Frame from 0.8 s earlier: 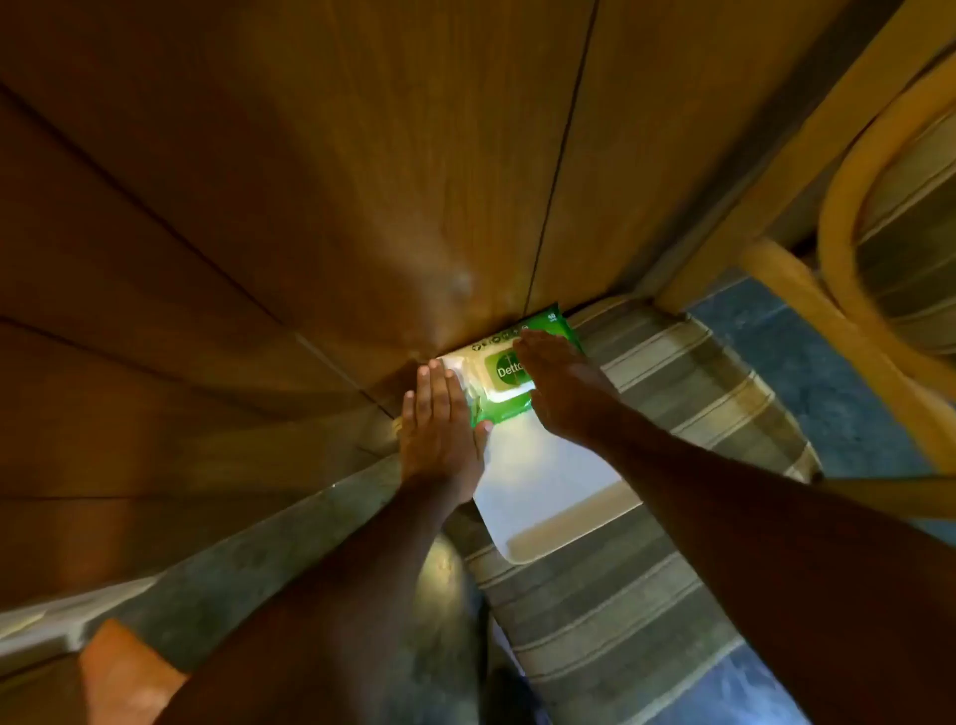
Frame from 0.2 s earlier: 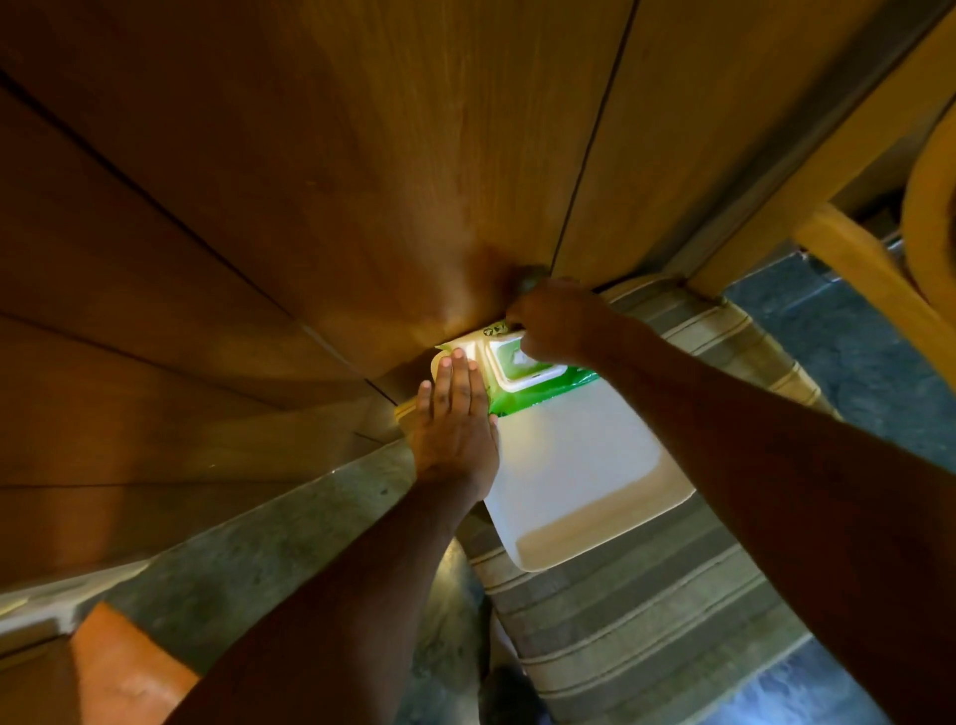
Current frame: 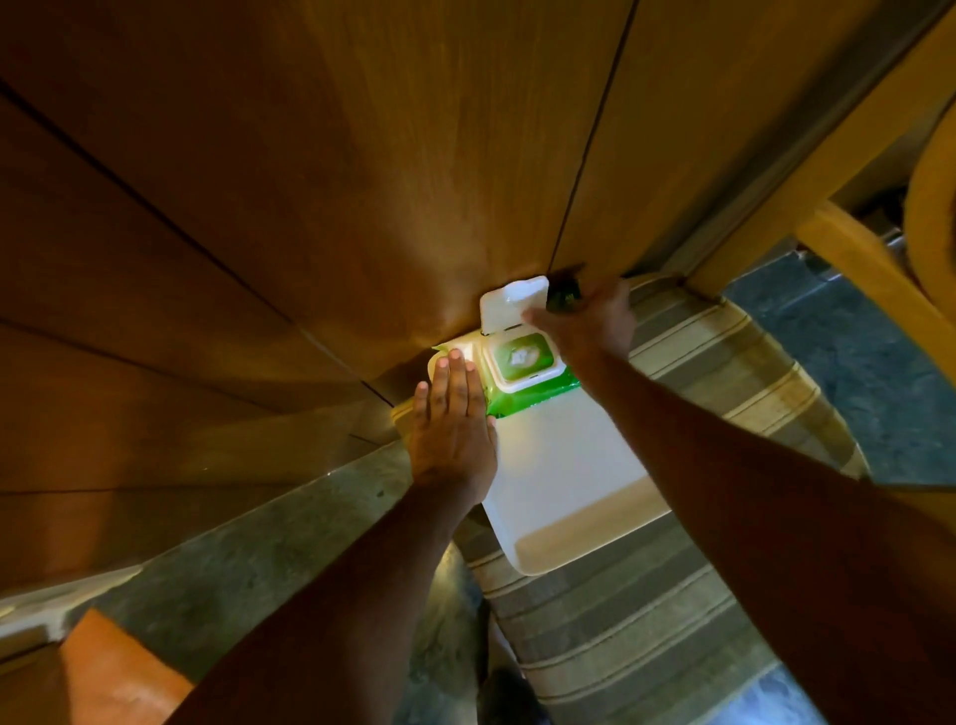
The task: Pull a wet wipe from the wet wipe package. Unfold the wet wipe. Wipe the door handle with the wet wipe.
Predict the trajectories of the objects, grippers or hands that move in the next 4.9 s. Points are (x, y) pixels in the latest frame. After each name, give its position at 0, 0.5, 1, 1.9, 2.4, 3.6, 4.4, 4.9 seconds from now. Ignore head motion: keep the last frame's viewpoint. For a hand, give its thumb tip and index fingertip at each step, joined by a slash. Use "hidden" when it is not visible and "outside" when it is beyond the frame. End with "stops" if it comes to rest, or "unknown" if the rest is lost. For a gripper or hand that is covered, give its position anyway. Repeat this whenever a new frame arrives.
white wet wipe: (521, 357) (519, 362) (595, 177) hidden hidden hidden hidden hidden
wipe package flip lid: (514, 305) (521, 327) stops
left hand: (491, 418)/(464, 361) (489, 421)/(463, 366) (428, 300)/(413, 244) unknown
right hand: (527, 310)/(567, 297) (515, 357)/(523, 348) (665, 191)/(649, 188) unknown

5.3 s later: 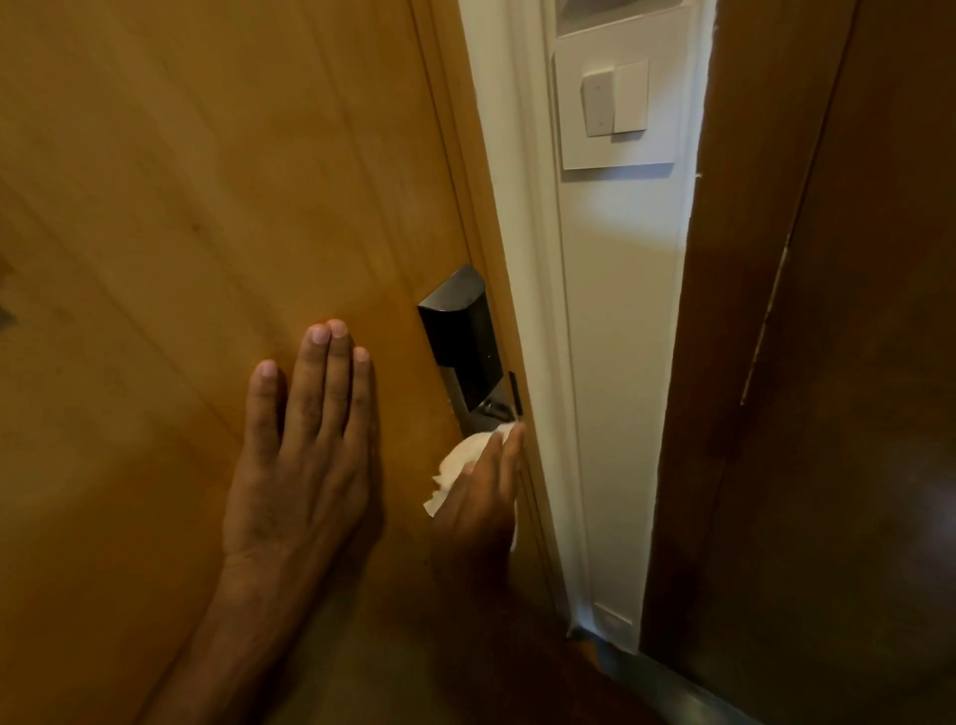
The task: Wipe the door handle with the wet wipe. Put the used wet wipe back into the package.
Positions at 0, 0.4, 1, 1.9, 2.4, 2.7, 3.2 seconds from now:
white wet wipe: (463, 465) (460, 492) (493, 427) outside outside outside hidden
left hand: (359, 429)/(341, 342) (374, 431)/(347, 341) (357, 428)/(343, 343) (823, 441)/(801, 337) outside outside outside
right hand: (498, 435)/(528, 407) (461, 460)/(514, 451) (497, 457)/(466, 474) outside unknown

